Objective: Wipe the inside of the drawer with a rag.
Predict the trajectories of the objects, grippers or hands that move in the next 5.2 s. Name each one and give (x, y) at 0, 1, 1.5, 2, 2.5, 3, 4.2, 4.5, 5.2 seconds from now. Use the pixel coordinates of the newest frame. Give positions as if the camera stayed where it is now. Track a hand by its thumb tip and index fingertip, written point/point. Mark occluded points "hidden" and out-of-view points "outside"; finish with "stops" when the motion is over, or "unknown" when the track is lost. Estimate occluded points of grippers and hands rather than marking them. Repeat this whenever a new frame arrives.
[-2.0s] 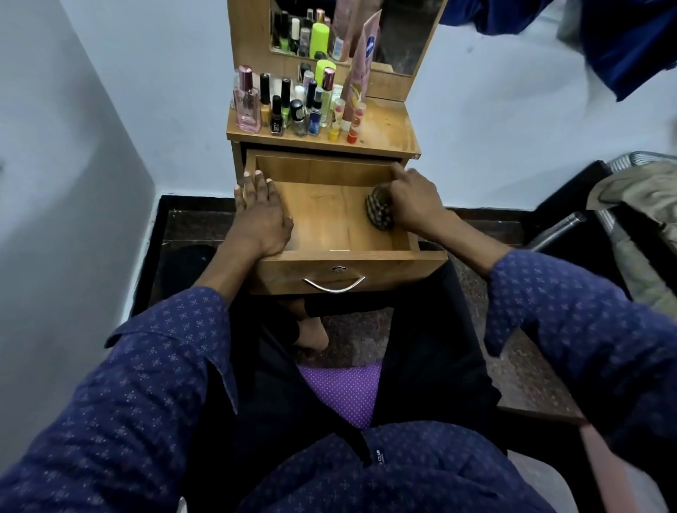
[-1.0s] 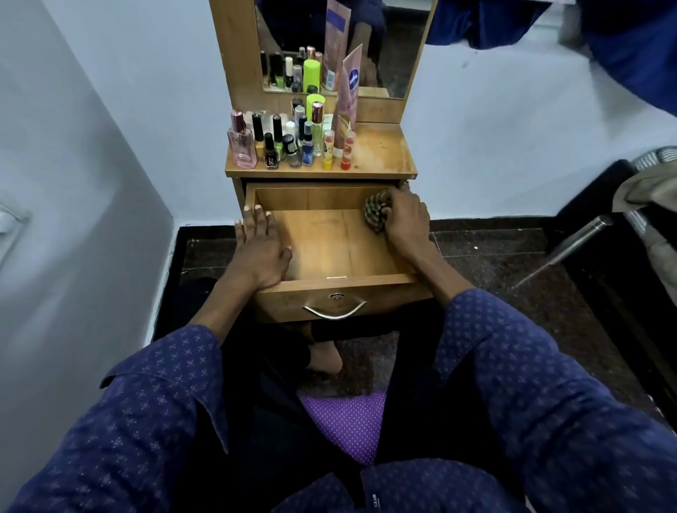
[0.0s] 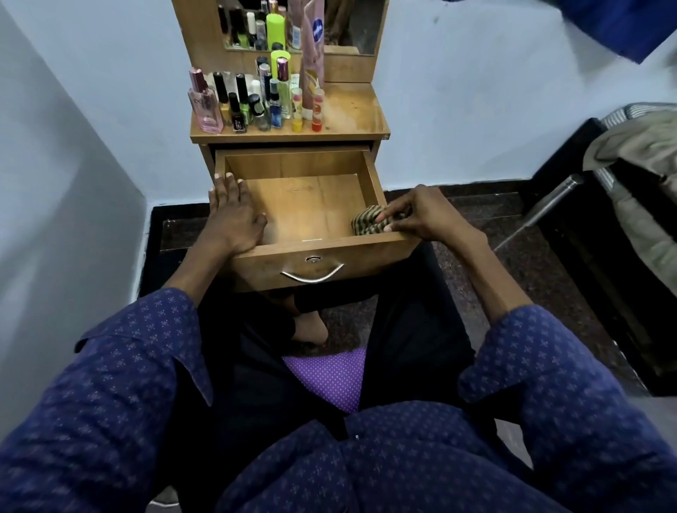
green checked rag: (368, 221) (295, 234) (297, 236) (266, 237) (301, 238) (277, 238) (347, 149) (355, 157) (329, 173)
left hand: (261, 213)/(238, 182) (256, 210)/(237, 178) (248, 202)/(232, 174) (244, 198)/(235, 180) (246, 200)/(235, 178) (243, 190)/(235, 175) (262, 202)/(234, 176) (269, 209)/(235, 176) (270, 212)/(237, 178)
right hand: (388, 234)/(380, 220) (310, 223)/(306, 218) (315, 232)/(310, 228) (273, 240)/(268, 249) (319, 233)/(320, 246) (305, 234)/(287, 242) (366, 161)/(356, 149) (376, 163)/(367, 163) (337, 172)/(342, 177)

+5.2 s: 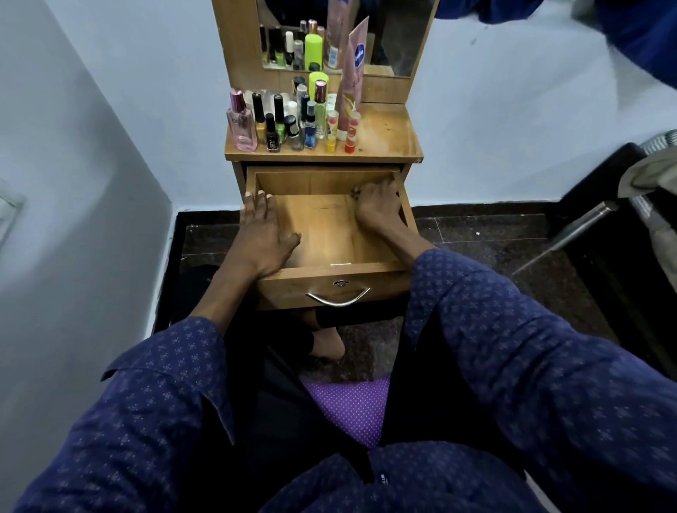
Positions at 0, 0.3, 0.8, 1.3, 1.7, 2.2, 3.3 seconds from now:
green checked rag: (358, 194) (357, 196) (364, 189) (373, 173) (365, 190) (368, 182) (362, 172)
right hand: (366, 194)/(370, 198) (365, 194)/(362, 190) (365, 190)/(367, 181) (382, 179)/(379, 171) (371, 189)/(377, 187) (372, 181)/(375, 179) (369, 172)/(368, 166)

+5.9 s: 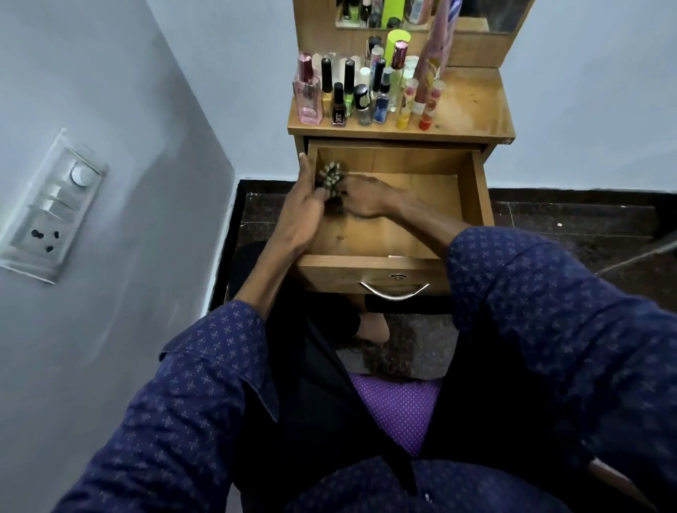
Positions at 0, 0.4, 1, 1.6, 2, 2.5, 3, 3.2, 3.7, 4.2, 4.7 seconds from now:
green checked rag: hidden (343, 200) (358, 207) (354, 198) (373, 191) (356, 205) (348, 228) (396, 189) (424, 194) (406, 241) (373, 211)
left hand: (325, 185)/(308, 154) (330, 170)/(312, 150) (337, 206)/(318, 158) (332, 206)/(317, 160) (335, 211)/(318, 163) (336, 214)/(320, 166) (325, 218)/(318, 165) (325, 220)/(318, 167) (325, 221)/(317, 167) (327, 217)/(317, 165) (339, 214)/(324, 168)

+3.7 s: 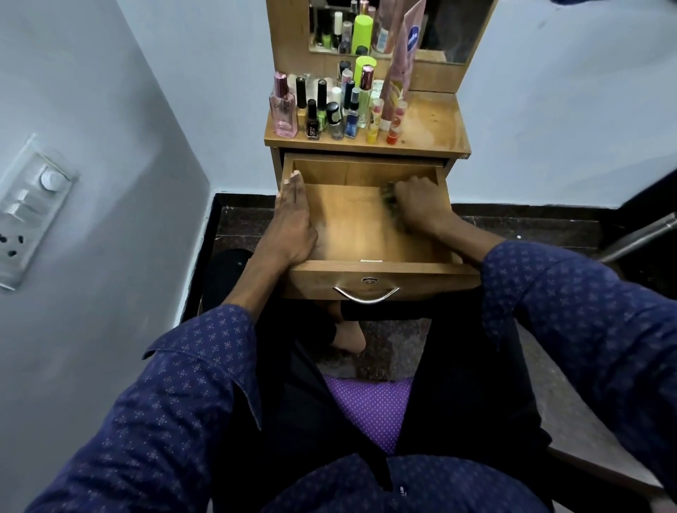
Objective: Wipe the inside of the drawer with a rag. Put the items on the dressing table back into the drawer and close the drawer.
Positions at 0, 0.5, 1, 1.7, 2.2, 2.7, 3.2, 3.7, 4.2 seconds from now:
green checked rag: (392, 203) (378, 248) (345, 218) (447, 71) (424, 90) (426, 92) stops
pink Vaseline lotion tube: (403, 60) (403, 60) (403, 60) (403, 60) (410, 57) (469, 56) (427, 187) (411, 220) (413, 218)
left hand: (300, 226)/(292, 176) (302, 223)/(292, 174) (313, 219)/(298, 177) (393, 103)/(393, 83) (417, 42)/(400, 48) (472, 36)/(458, 29) (405, 195)/(409, 185) (392, 223)/(402, 209) (398, 229)/(415, 214)
right hand: (401, 200)/(402, 202) (376, 223)/(380, 218) (344, 217)/(351, 202) (457, 62)/(470, 37) (435, 87)/(437, 57) (455, 82)/(482, 53) (408, 198)/(452, 175) (404, 221)/(422, 195) (402, 230)/(419, 216)

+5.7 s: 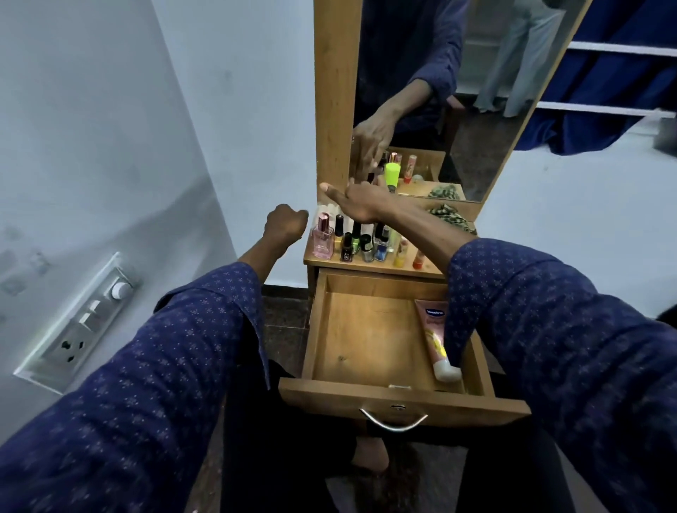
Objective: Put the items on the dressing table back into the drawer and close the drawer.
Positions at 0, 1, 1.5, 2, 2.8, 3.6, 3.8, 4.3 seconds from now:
clear box of artificial nails: (332, 215) (301, 216) (267, 244) (323, 297) (362, 311) (359, 314) (358, 315) (362, 320)
left hand: (303, 210)/(300, 223) (276, 222)/(275, 231) (244, 268)/(259, 271) (284, 307)/(295, 310) (342, 325)/(337, 302) (338, 329)/(340, 312) (336, 330)/(339, 314) (341, 310)/(343, 303)
right hand: (323, 184)/(342, 214) (320, 177)/(328, 208) (323, 268)/(317, 267) (347, 303)/(347, 301) (375, 309)/(383, 317) (364, 333)/(374, 327) (370, 334)/(376, 327) (379, 314)/(381, 319)

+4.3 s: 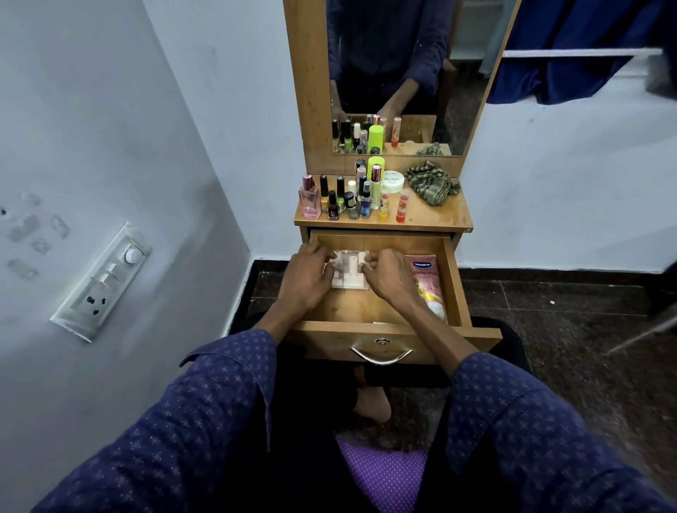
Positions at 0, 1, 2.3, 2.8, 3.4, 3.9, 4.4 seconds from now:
orange nail polish with black cap: (324, 195) hidden (341, 247) (318, 290) stops
green nail polish with black cap: (341, 196) (340, 196) (355, 249) (331, 290) stops
left hand: (330, 262)/(332, 257) (317, 178)/(319, 177) (334, 238)/(337, 234) (317, 280)/(321, 273) (320, 287)/(318, 270) (318, 287)/(316, 271) (318, 271)/(312, 260)
right hand: (366, 265)/(368, 271) (338, 185)/(340, 178) (357, 234)/(355, 225) (337, 282)/(332, 275) (327, 296)/(341, 282) (333, 307)/(334, 292) (349, 281)/(341, 278)

